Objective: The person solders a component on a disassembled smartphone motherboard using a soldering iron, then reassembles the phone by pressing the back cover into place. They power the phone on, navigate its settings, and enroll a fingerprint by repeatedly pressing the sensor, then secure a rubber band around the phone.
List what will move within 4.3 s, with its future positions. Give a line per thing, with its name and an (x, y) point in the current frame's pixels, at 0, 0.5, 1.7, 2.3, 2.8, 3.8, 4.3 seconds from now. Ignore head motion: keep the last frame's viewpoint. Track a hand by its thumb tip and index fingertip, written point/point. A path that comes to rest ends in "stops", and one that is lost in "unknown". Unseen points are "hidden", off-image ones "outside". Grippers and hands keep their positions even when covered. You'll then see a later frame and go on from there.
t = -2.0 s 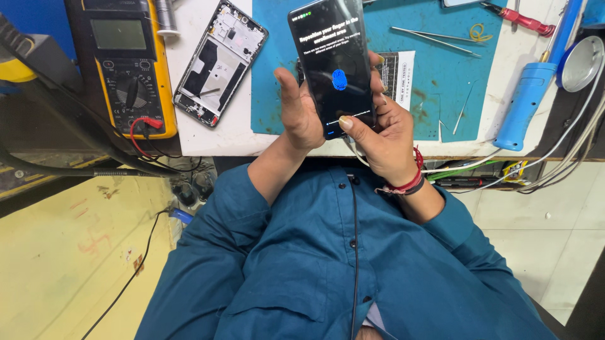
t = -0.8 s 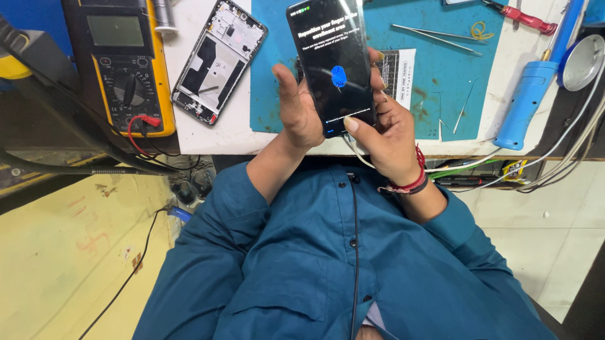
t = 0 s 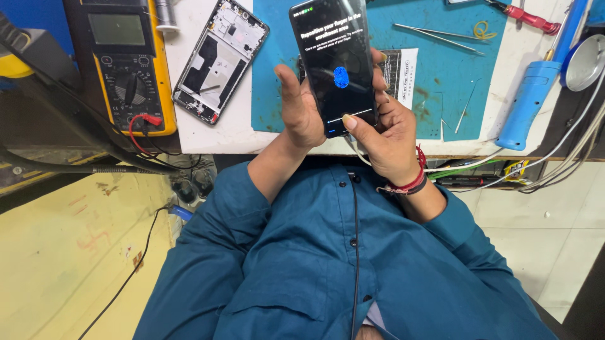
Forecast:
right hand: (348, 119)/(349, 90) (351, 118)/(351, 92) (351, 120)/(350, 92) (351, 120)/(352, 91) (355, 118)/(353, 95) (352, 118)/(350, 107) (351, 119)/(349, 99)

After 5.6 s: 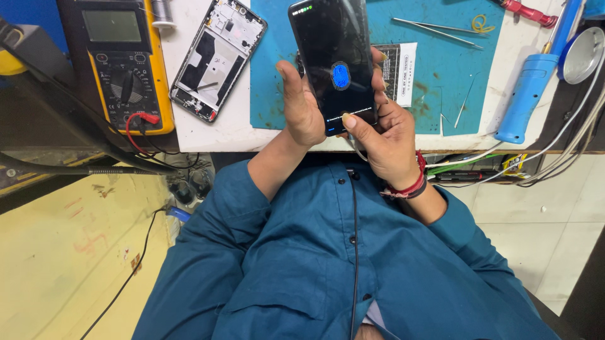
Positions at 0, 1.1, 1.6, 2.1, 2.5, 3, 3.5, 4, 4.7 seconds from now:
black smartphone: (335, 63) (345, 77) (368, 89) (378, 140) (371, 149) (335, 123) (358, 123) (366, 141) (369, 147)
white charging cable: (359, 152) (359, 152) (500, 185) (466, 131) (473, 122) (499, 46) (508, 150) stops
left hand: (270, 67)/(368, 58) (353, 86)/(381, 69) (361, 128)/(347, 65) (377, 152)/(374, 139) (368, 159)/(367, 145) (339, 127)/(339, 124) (355, 133)/(363, 122) (364, 153)/(374, 137) (365, 158)/(373, 147)
right hand: (349, 119)/(348, 100) (358, 125)/(357, 116) (389, 126)/(390, 112) (433, 146)/(440, 115) (492, 120)/(490, 115) (492, 46)/(502, 34) outside outside unknown

